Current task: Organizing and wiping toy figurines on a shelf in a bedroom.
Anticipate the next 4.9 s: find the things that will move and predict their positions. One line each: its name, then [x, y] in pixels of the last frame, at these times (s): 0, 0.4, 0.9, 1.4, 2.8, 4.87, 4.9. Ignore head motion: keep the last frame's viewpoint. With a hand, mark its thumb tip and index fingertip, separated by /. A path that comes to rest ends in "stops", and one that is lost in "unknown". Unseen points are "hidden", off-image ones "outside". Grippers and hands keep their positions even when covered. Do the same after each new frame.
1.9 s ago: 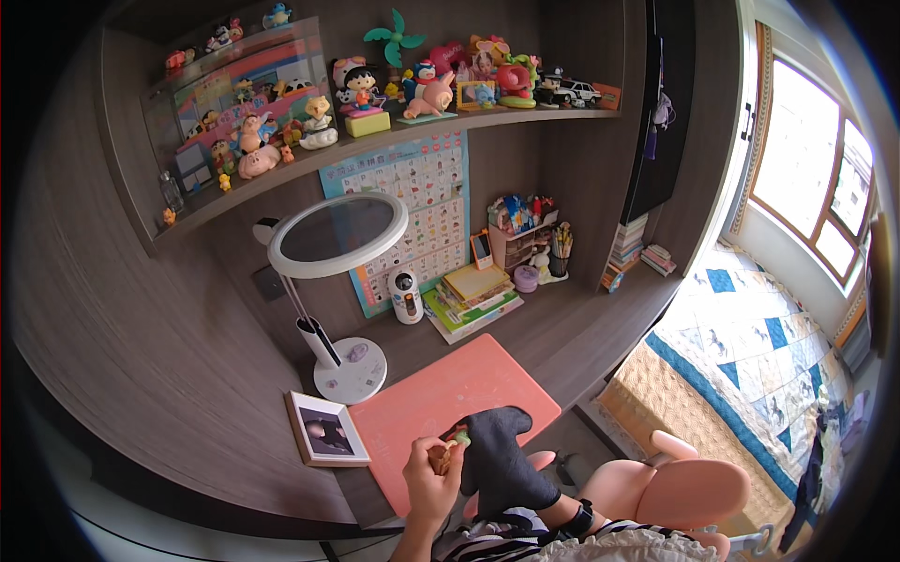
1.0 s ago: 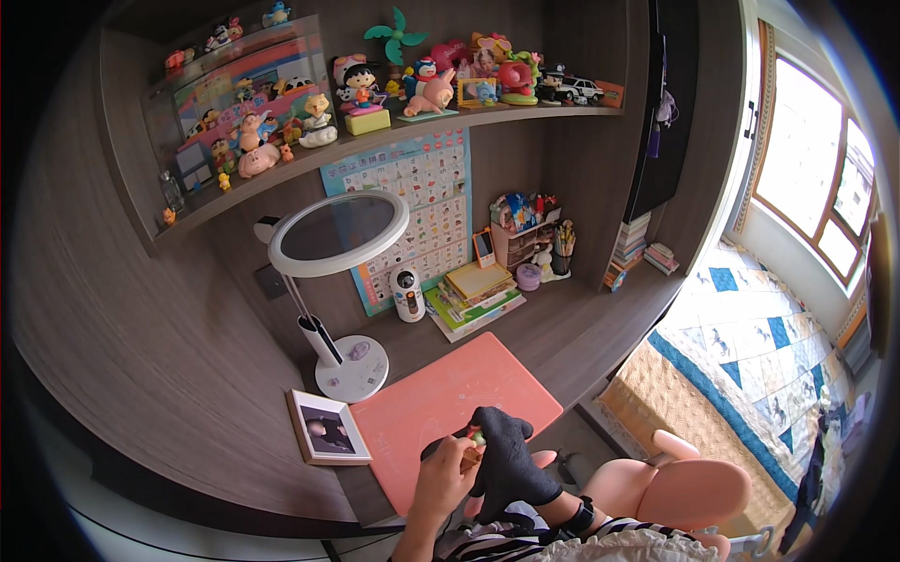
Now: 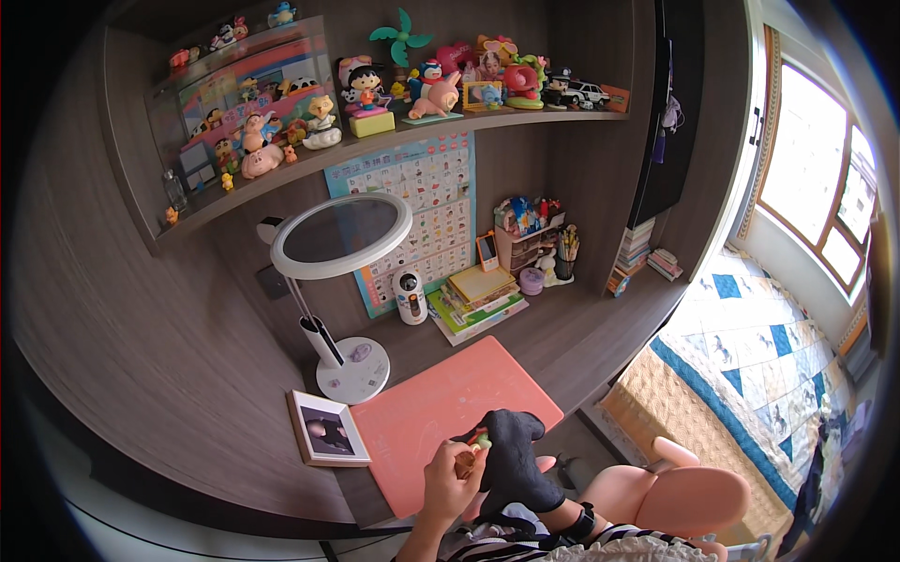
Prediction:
green and orange figurine on a brown base: [472, 452] [467, 455] [458, 448] [460, 447] [459, 432] [421, 451] [415, 450]
black wiping cloth: [515, 459] [510, 462] [513, 459] [511, 464] [515, 457] [500, 476] [497, 475]
left hand: [487, 452]/[468, 451] [477, 454]/[460, 456] [463, 445]/[446, 447] [438, 445]/[446, 437] [452, 442]/[465, 425] [423, 450]/[421, 437] [422, 452]/[420, 438]
right hand: [484, 476]/[480, 441] [478, 490]/[476, 452] [475, 462]/[482, 433] [492, 489]/[478, 434] [472, 479]/[481, 433] [472, 477]/[457, 446] [471, 478]/[456, 446]

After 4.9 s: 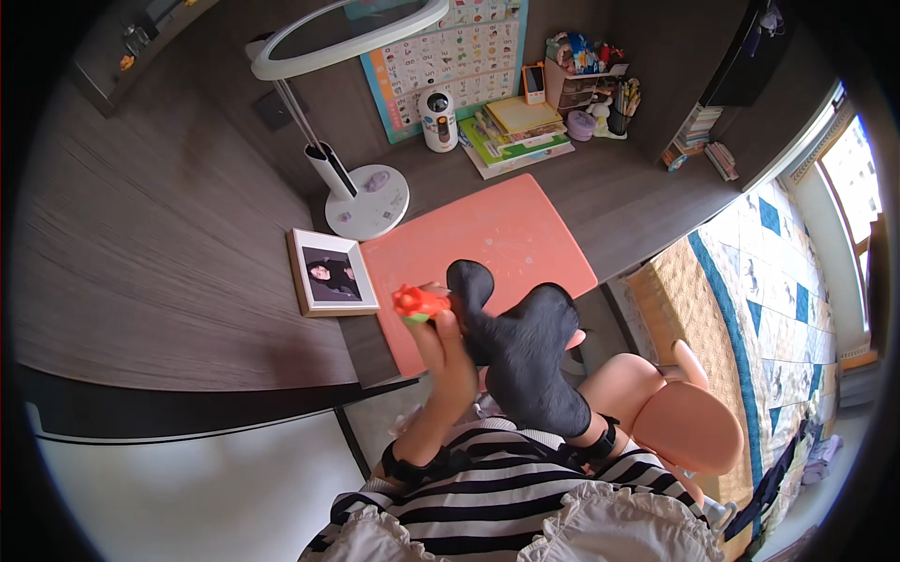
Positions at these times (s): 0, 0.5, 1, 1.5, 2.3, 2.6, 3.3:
green and orange figurine on a brown base: [429, 305] [435, 292] [444, 285] [436, 288] [433, 301] [428, 311] [415, 327]
black wiping cloth: [526, 347] [529, 344] [532, 345] [529, 353] [534, 350] [531, 354] [522, 369]
left hand: [437, 308]/[436, 288] [423, 302]/[444, 274] [445, 291]/[462, 264] [437, 292]/[459, 274] [428, 306]/[452, 288] [422, 318]/[445, 296] [402, 333]/[430, 307]
right hand: [493, 346]/[481, 302] [476, 363]/[456, 295] [508, 374]/[501, 354] [491, 371]/[486, 346] [497, 382]/[487, 341] [493, 400]/[481, 359] [496, 392]/[480, 343]

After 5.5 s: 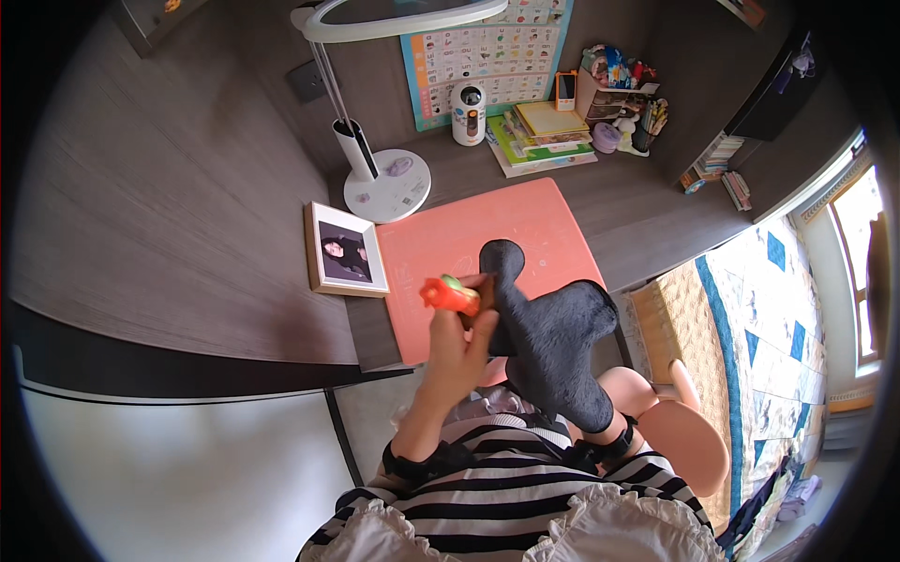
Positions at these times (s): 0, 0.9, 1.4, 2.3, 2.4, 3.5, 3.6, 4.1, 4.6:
green and orange figurine on a brown base: [457, 298] [474, 348] [496, 369] [465, 327] [463, 330] [469, 343] [461, 348] [451, 360] [459, 360]
black wiping cloth: [553, 337] [542, 361] [541, 368] [520, 337] [517, 336] [513, 377] stops
left hand: [495, 311]/[479, 282] [496, 354]/[469, 317] [488, 360]/[481, 329] [462, 327]/[454, 296] [457, 328]/[451, 300] [452, 348]/[448, 322] [438, 337]/[445, 320] [439, 334]/[440, 332] [450, 334]/[449, 336]
right hand: [518, 347]/[517, 291] [509, 385]/[511, 320] [519, 388]/[514, 345] [481, 344]/[480, 307] [496, 353]/[483, 311] [458, 358]/[468, 328] [452, 348]/[464, 323] [461, 383]/[458, 351] [490, 378]/[472, 344]

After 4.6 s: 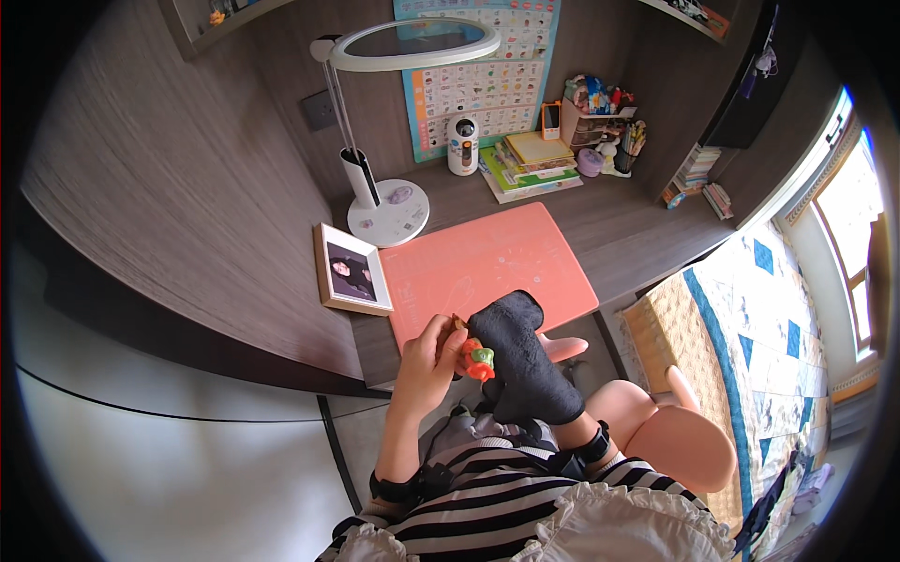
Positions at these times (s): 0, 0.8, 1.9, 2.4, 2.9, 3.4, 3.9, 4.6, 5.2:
green and orange figurine on a brown base: [472, 354] [487, 362] [490, 330] [478, 317] [491, 328] [495, 326] [473, 316] [473, 324] [467, 312]
left hand: [464, 328]/[462, 334] [479, 335]/[475, 335] [502, 355]/[485, 307] [496, 347]/[478, 306] [504, 357]/[485, 311] [505, 355]/[489, 305] [492, 346]/[468, 300] [490, 351]/[468, 303] [484, 340]/[465, 298]
right hand: [501, 371]/[486, 334] [501, 384]/[488, 340] [483, 370]/[482, 322] [485, 371]/[491, 324] [497, 384]/[491, 333] [496, 379]/[496, 325] [494, 387]/[481, 329] [492, 385]/[481, 334] [490, 376]/[473, 323]

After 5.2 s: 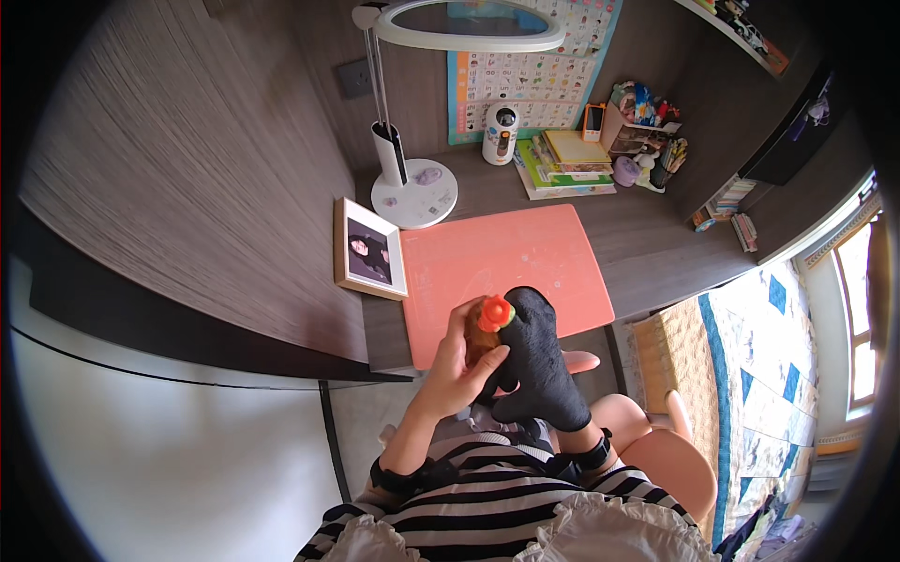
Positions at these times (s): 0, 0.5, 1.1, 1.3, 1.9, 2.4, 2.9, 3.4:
green and orange figurine on a brown base: [491, 318] [502, 329] [465, 327] [457, 335] [449, 312] [415, 247] [298, 77] hidden
black wiping cloth: [537, 362] [545, 373] [544, 369] [545, 353] [557, 350] [583, 352] [592, 336] [606, 340]
left hand: [504, 350]/[490, 303] [514, 360]/[503, 313] [481, 358]/[490, 315] [481, 358]/[488, 314] [466, 308]/[473, 299] [427, 250]/[432, 234] [308, 66]/[295, 47] outside
right hand: [504, 387]/[496, 332] [512, 393]/[510, 344] [523, 415]/[512, 366] [518, 392]/[511, 358] [533, 361]/[524, 334] [550, 359]/[559, 339] [562, 369]/[579, 343] [571, 364]/[590, 344]

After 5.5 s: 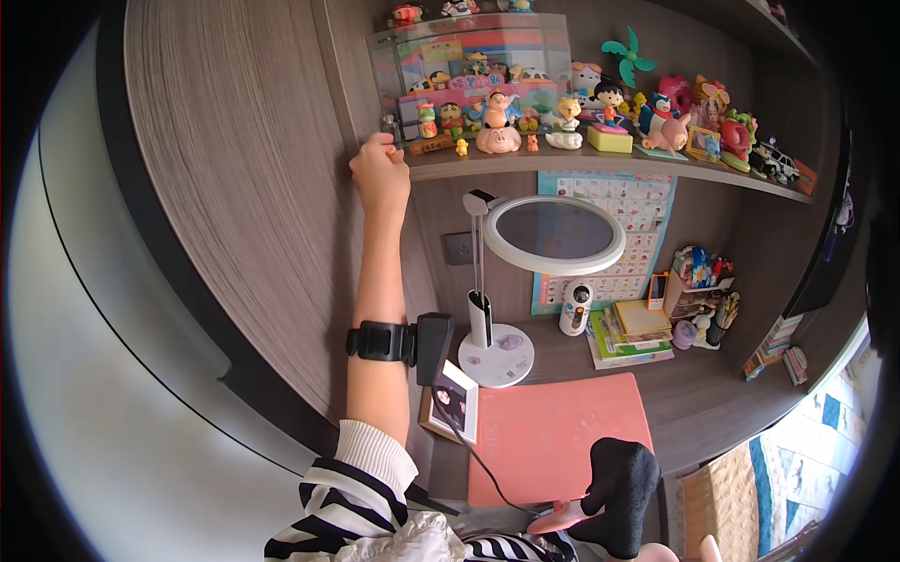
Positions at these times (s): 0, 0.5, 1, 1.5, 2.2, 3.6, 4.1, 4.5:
tiny orange-yellow figurine: hidden [494, 343] [553, 436] [568, 452] hidden hidden hidden hidden
black wiping cloth: [619, 493] [615, 484] [601, 479] [584, 487] [591, 493] [636, 409] [644, 436] [634, 450]
left hand: [398, 152]/[394, 142] [494, 349]/[492, 324] [549, 445]/[550, 429] [559, 459]/[563, 450] [374, 539]/[384, 548] outside [441, 532]/[445, 529] [505, 456]/[504, 452]
right hand: [646, 492]/[646, 481] [588, 504]/[605, 478] [576, 493]/[588, 467] [562, 490]/[561, 457] [566, 495]/[583, 490] [620, 431]/[633, 415] [619, 454]/[633, 442] [612, 462]/[628, 452]

